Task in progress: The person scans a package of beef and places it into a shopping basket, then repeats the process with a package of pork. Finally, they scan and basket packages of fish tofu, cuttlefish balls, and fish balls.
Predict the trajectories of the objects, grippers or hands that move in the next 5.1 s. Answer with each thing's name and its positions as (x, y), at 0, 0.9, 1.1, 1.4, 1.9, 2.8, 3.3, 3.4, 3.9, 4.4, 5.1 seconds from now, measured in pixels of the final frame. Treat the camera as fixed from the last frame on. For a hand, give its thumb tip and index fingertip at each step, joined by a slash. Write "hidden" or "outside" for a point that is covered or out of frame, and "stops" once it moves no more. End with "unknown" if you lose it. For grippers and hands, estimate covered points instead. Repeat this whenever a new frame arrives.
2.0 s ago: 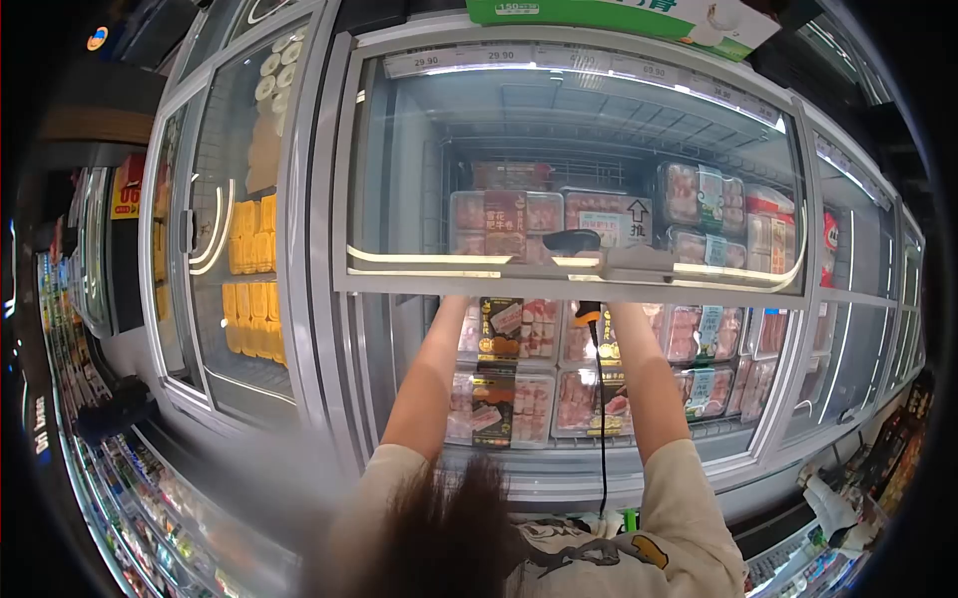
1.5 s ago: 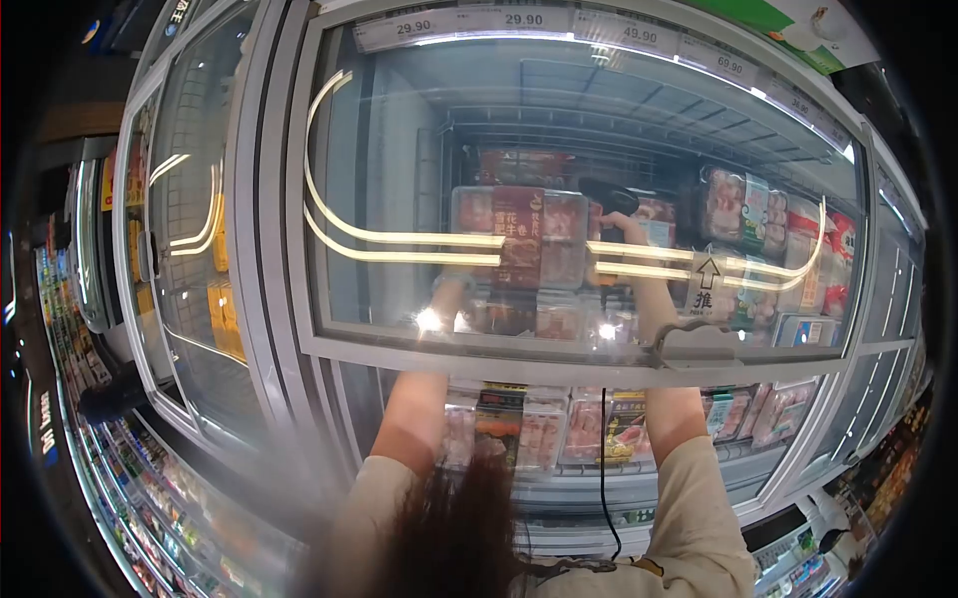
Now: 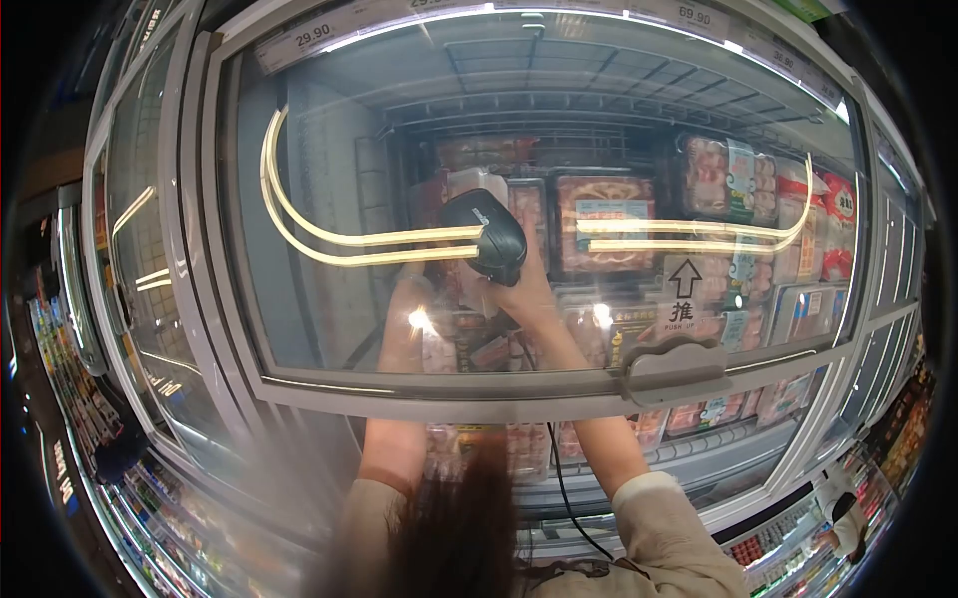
black handheld barcode scanner: (488, 242) (622, 223) (660, 230) (650, 241) (623, 224) (598, 246) (602, 254) (604, 252) (603, 248) (655, 333) (706, 540)
beef roll tray with maroon sleeve: (457, 239) (566, 199) (603, 208) (588, 219) (608, 219) stops
beef roll tray with maroon sleeve: (527, 217) (527, 217) (527, 217) (527, 217) (457, 224) (468, 222) (464, 224) (463, 223) (458, 214) (447, 234) outside
left hand: (434, 270)/(437, 267) (494, 199)/(485, 194) (539, 212)/(519, 194) (529, 245)/(512, 227) (506, 229)/(495, 228) (478, 202)/(452, 171) (466, 214)/(440, 202) (467, 214)/(443, 201) (471, 192)/(444, 178) (447, 231)/(435, 232) (461, 496)/(459, 467)
right hand: (468, 286)/(517, 205) (616, 246)/(615, 232) (667, 248)/(665, 235) (664, 257)/(662, 245) (622, 253)/(620, 233) (595, 279)/(593, 256) (598, 294)/(597, 269) (601, 292)/(600, 265) (601, 290)/(599, 260) (655, 334)/(647, 317) (688, 556)/(678, 533)

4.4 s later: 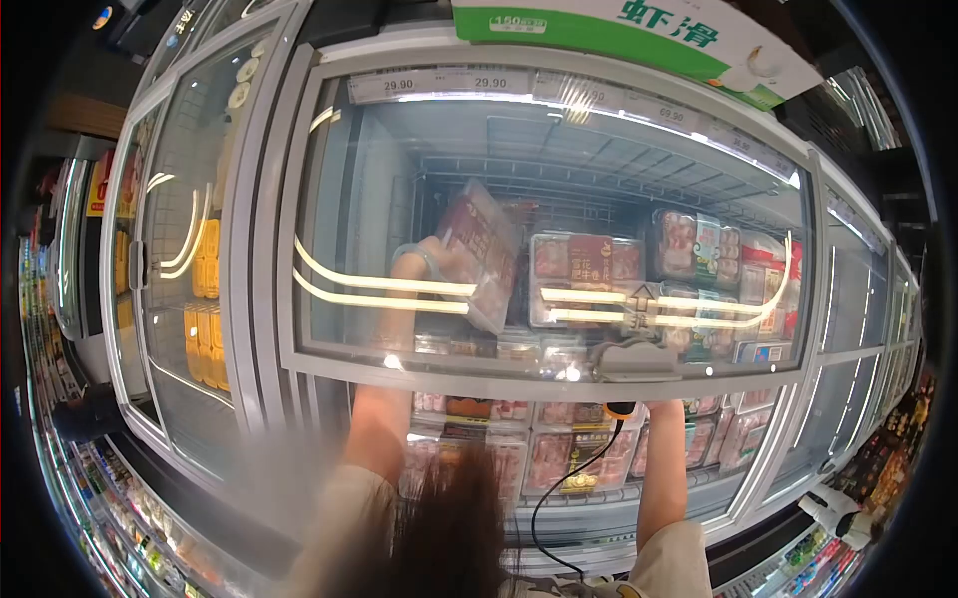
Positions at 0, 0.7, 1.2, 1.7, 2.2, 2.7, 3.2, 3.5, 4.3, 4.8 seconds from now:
black handheld barcode scanner: (623, 366) (674, 526) outside outside outside outside outside outside outside outside
beef roll tray with maroon sleeve: (479, 254) (509, 497) outside outside outside outside outside outside outside (373, 580)
left hand: (461, 265)/(449, 266) (450, 485)/(448, 463) outside outside outside outside outside outside unknown
right hand: (622, 366)/(616, 354) (659, 542)/(647, 523) outside outside unknown

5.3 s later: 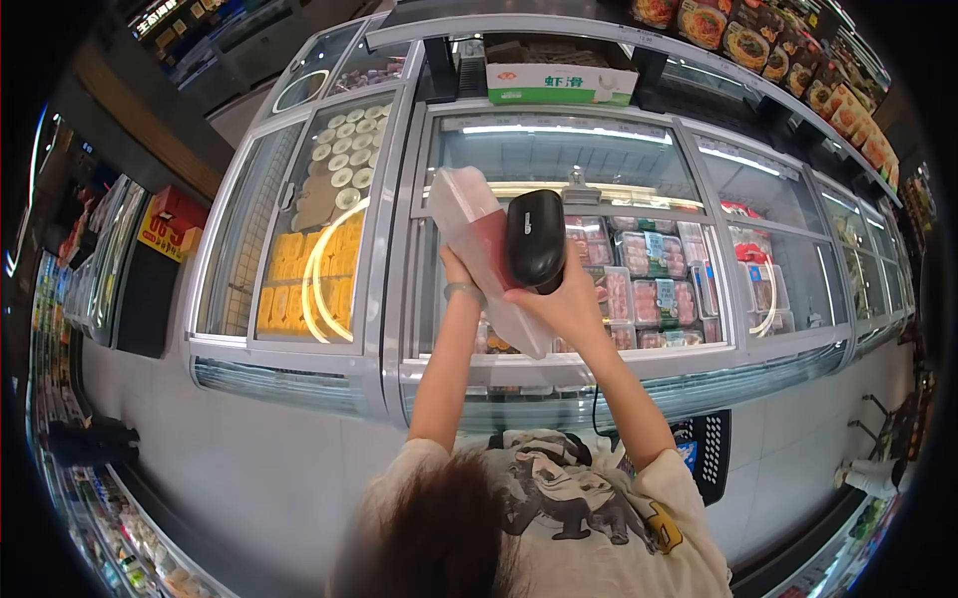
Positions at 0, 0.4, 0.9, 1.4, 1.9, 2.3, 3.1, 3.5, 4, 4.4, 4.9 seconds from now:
black handheld barcode scanner: (536, 244) (614, 224) (684, 365) (705, 513) (677, 518) (670, 524) (537, 563) (498, 573) (673, 534) stops
beef roll tray with maroon sleeve: (484, 257) (529, 247) (579, 327) (543, 359) (436, 539) outside outside outside (590, 554) (595, 470) (591, 460)
black shopping basket with green handle: (692, 456) (692, 456) (692, 456) (692, 456) (686, 509) (679, 520) (600, 524) (563, 515) (556, 492) stops
left hand: (445, 241)/(470, 227) (467, 241)/(492, 239) (519, 347)/(528, 315) (480, 381)/(492, 355) (391, 550)/(392, 517) outside/(394, 597) outside outside (549, 569)/(538, 543) (568, 473)/(574, 473) (566, 459)/(569, 460)
right hand: (511, 296)/(548, 241) (589, 254)/(612, 227) (673, 377)/(671, 364) (695, 520)/(697, 508) (673, 534)/(668, 516) (664, 539)/(661, 523) (533, 575)/(528, 561) (496, 586)/(489, 571) (668, 551)/(663, 542) stops

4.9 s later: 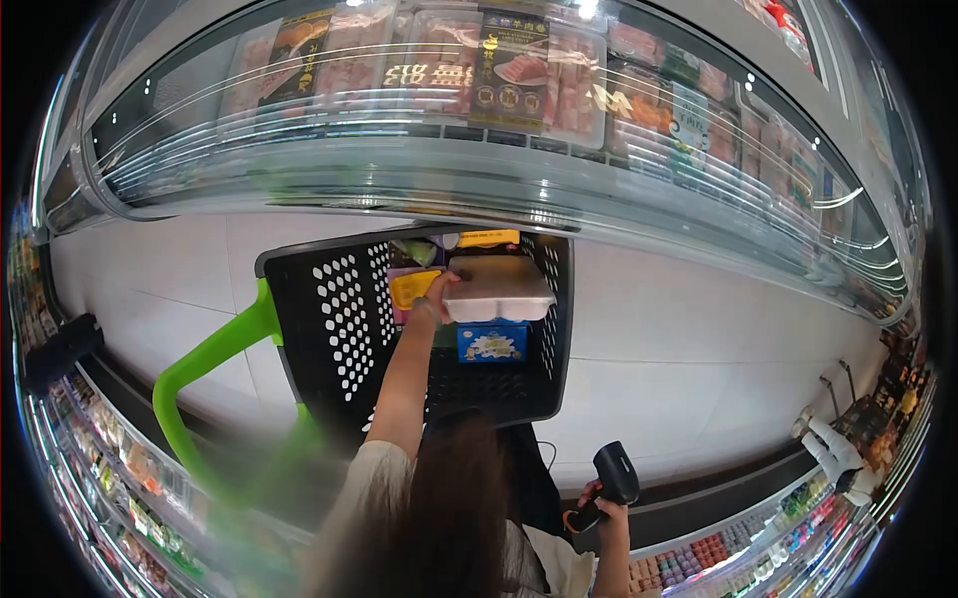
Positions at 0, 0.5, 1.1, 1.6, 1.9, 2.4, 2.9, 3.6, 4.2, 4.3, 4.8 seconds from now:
black handheld barcode scanner: (614, 477) (608, 478) (583, 504) (635, 576) outside (654, 594) (682, 583) (862, 457) (906, 353) (919, 321) hidden
beef roll tray with maroon sleeve: (497, 287) (499, 279) (469, 322) (469, 322) (469, 322) (469, 322) (469, 322) (469, 322) (469, 322) (469, 322) hidden
black shopping basket with green handle: (419, 332) (419, 332) (419, 332) (399, 430) (410, 399) (381, 372) (363, 355) (390, 321) stops
left hand: (455, 276)/(464, 280) (458, 259)/(475, 263) (385, 347)/(402, 344) (189, 469)/(167, 443) (189, 429)/(193, 429) (173, 412)/(174, 412) (159, 415)/(150, 410) (390, 427)/(293, 410) unknown
right hand: (600, 505)/(600, 486) (592, 505)/(594, 485) (565, 534)/(567, 510) outside/(609, 580) outside outside/(632, 592) outside/(660, 585) (845, 477)/(845, 465) (894, 374)/(893, 357) (909, 341)/(906, 328) (924, 248)/(923, 239)

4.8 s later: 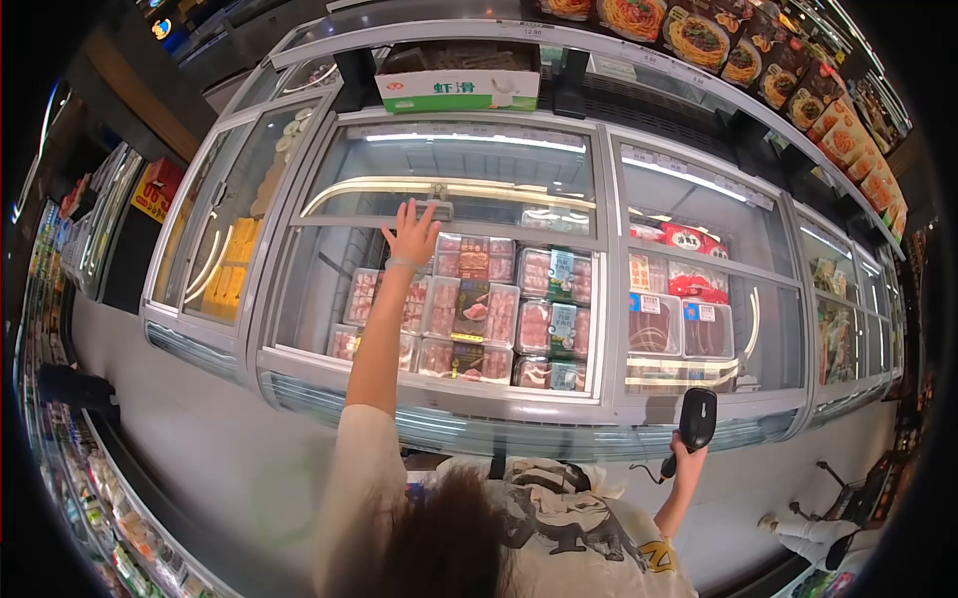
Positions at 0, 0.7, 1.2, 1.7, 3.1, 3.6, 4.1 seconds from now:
black handheld barcode scanner: (696, 420) (666, 409) (650, 405) (643, 397) (764, 453) (775, 389) (766, 377)
sliding glass freezer lid: (457, 179) (459, 187) (457, 189) (460, 197) (453, 303) stops
left hand: (436, 226)/(432, 205) (440, 218)/(436, 210) (448, 253)/(445, 225) (447, 230)/(438, 205) (446, 382)/(428, 361) (731, 399)/(733, 368) (741, 388)/(740, 363)
right hand: (675, 437)/(683, 428) (646, 429)/(653, 419) (631, 421)/(641, 409) (624, 416)/(635, 405) (749, 467)/(765, 457) (781, 392)/(784, 379) (772, 380)/(773, 367)

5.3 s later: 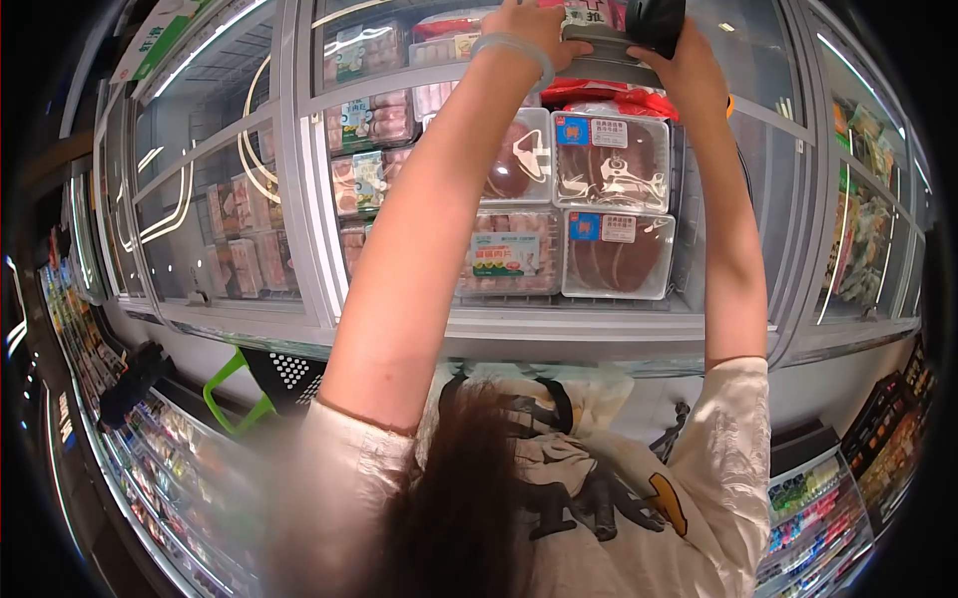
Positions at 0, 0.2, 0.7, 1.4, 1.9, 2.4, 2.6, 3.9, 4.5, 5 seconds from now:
black handheld barcode scanner: (659, 24) (657, 33) (662, 34) (668, 52) (666, 53) (663, 48) (662, 45) (738, 370) (777, 437) outside
sliding glass freezer lid: (554, 33) (553, 37) (544, 42) (540, 55) (533, 60) (533, 54) (532, 51) (591, 50) stops
clear pork slice tray with green and white label: (506, 254) (506, 254) (506, 254) (500, 253) (502, 256) (492, 251) (474, 243) (483, 334) (574, 422) (497, 539)
left hand: (580, 48)/(550, 10) (583, 49)/(551, 9) (440, 156)/(451, 171) (474, 215)/(455, 216) (470, 236)/(459, 222) (465, 239)/(459, 205) (438, 226)/(445, 193) (331, 294)/(368, 238) (455, 514)/(410, 420) (368, 364)/(426, 314)
right hand: (630, 47)/(663, 24) (639, 51)/(666, 18) (636, 55)/(671, 33) (636, 55)/(669, 31) (638, 55)/(671, 30) (636, 54)/(670, 26) (638, 54)/(671, 27) (669, 432)/(715, 342) (738, 469)/(763, 392) outside

